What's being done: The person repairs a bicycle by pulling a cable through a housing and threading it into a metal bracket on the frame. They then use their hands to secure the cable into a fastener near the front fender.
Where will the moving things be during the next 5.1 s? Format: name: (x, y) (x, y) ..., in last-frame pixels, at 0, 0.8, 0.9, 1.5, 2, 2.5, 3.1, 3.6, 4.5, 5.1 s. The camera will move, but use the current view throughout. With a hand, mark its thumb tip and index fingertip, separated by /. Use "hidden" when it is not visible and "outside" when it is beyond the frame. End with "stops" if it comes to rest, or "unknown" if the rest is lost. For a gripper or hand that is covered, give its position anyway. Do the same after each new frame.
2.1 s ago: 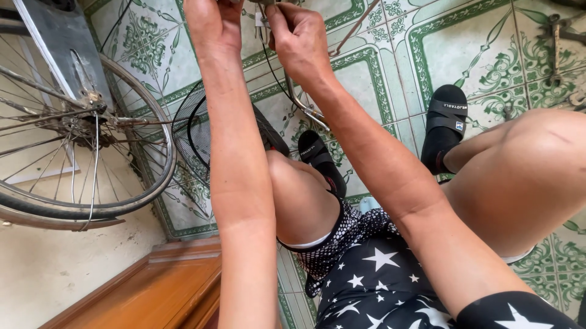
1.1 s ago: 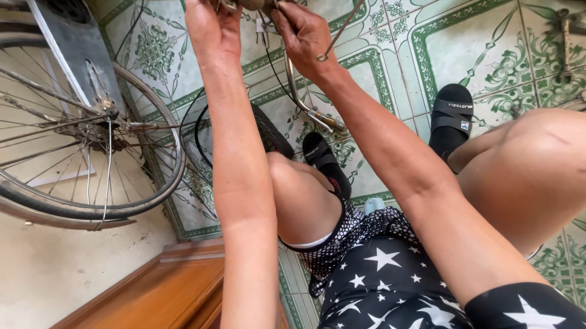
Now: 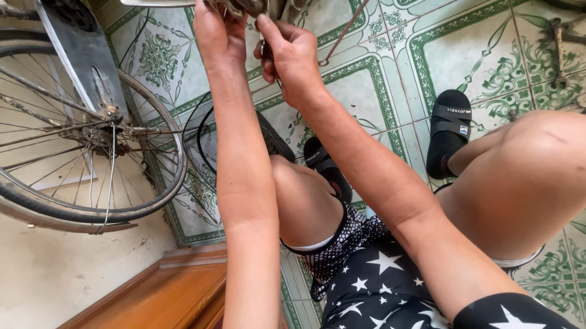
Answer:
right hand: (263, 17)/(254, 32) (264, 22)/(258, 34) (262, 23)/(258, 35) (271, 23)/(269, 23) (271, 32)/(271, 39) (259, 27)/(248, 38) (262, 20)/(253, 31) (265, 27)/(264, 33) (263, 32)/(259, 49) (261, 15)/(250, 28)

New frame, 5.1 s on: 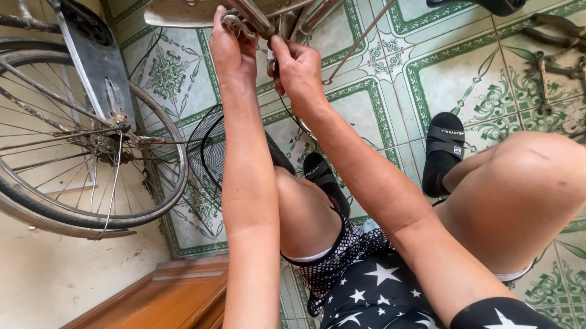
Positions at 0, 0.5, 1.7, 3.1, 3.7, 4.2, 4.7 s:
right hand: (276, 36)/(265, 47) (278, 42)/(271, 53) (280, 47)/(273, 58) (280, 43)/(278, 46) (281, 44)/(276, 60) (277, 36)/(272, 54) (275, 44)/(273, 56)

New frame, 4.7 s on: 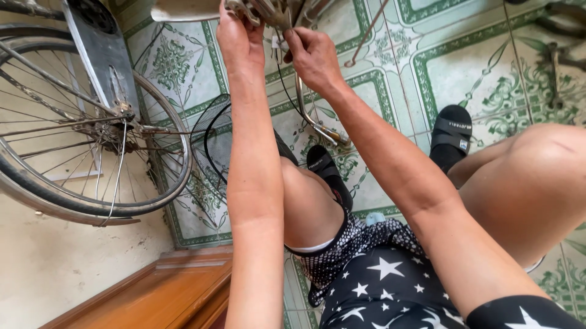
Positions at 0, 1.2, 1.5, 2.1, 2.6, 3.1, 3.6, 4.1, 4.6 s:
small metal wrench: (288, 56) (283, 42) (282, 47) (286, 56) (287, 57) (288, 58) (284, 49) hidden hidden

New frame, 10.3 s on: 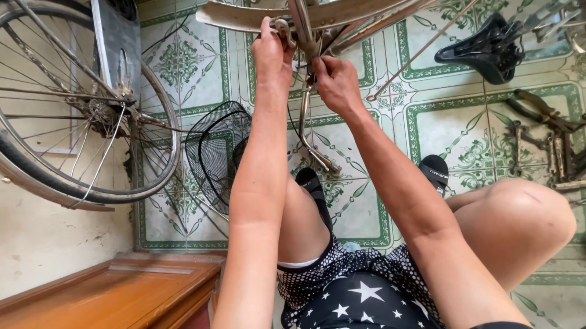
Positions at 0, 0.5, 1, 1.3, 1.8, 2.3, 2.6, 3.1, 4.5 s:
metal brake caliper: (283, 29) (282, 36) (281, 34) (282, 36) (281, 38) (283, 35) (281, 39) (282, 37) (282, 55)
left hand: (266, 22)/(282, 28) (265, 26)/(282, 32) (264, 25)/(281, 32) (265, 27)/(283, 34) (265, 28)/(281, 35) (267, 28)/(283, 35) (265, 28)/(282, 33) (266, 26)/(283, 34) (265, 33)/(272, 38)
right hand: (315, 61)/(313, 74) (317, 65)/(316, 71) (317, 63)/(311, 80) (321, 57)/(312, 73) (315, 62)/(312, 82) (319, 67)/(320, 74) (320, 67)/(320, 70) (324, 62)/(315, 78) (302, 70)/(303, 76)

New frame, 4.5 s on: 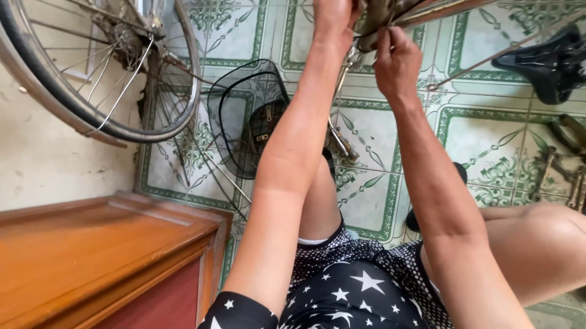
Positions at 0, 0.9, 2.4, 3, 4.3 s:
metal brake caliper: (360, 7) outside hidden outside outside
right hand: (383, 29)/(380, 37) (409, 26)/(392, 40) (403, 23)/(398, 33) (407, 37)/(404, 42) (413, 17)/(398, 35)

